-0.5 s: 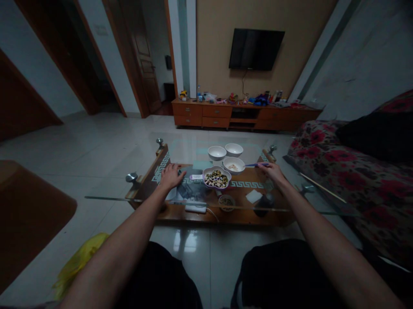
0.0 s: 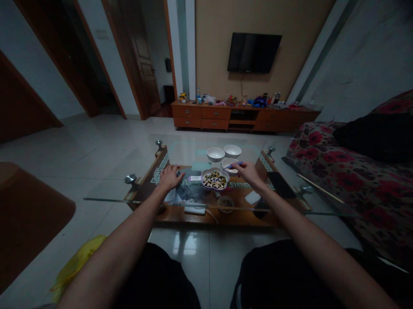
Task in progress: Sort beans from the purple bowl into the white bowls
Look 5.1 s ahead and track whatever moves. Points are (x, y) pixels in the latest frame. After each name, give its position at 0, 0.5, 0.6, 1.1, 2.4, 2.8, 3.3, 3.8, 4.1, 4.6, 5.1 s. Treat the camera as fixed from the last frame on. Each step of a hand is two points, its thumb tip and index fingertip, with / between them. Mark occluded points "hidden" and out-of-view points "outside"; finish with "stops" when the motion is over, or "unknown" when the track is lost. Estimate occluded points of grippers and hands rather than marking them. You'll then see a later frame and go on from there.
blue-purple tweezers: (233, 165) (215, 173) (214, 173) (218, 169) (221, 172) (221, 173) (220, 172) (219, 172) (222, 171) (220, 173) (238, 165)
right hand: (232, 165)/(232, 168) (215, 172)/(214, 176) (214, 173)/(214, 177) (218, 167)/(217, 171) (219, 172)/(220, 177) (217, 173)/(218, 178) (216, 172)/(215, 173) (216, 171)/(215, 173) (219, 170)/(218, 172) (216, 173)/(215, 175) (237, 162)/(237, 162)

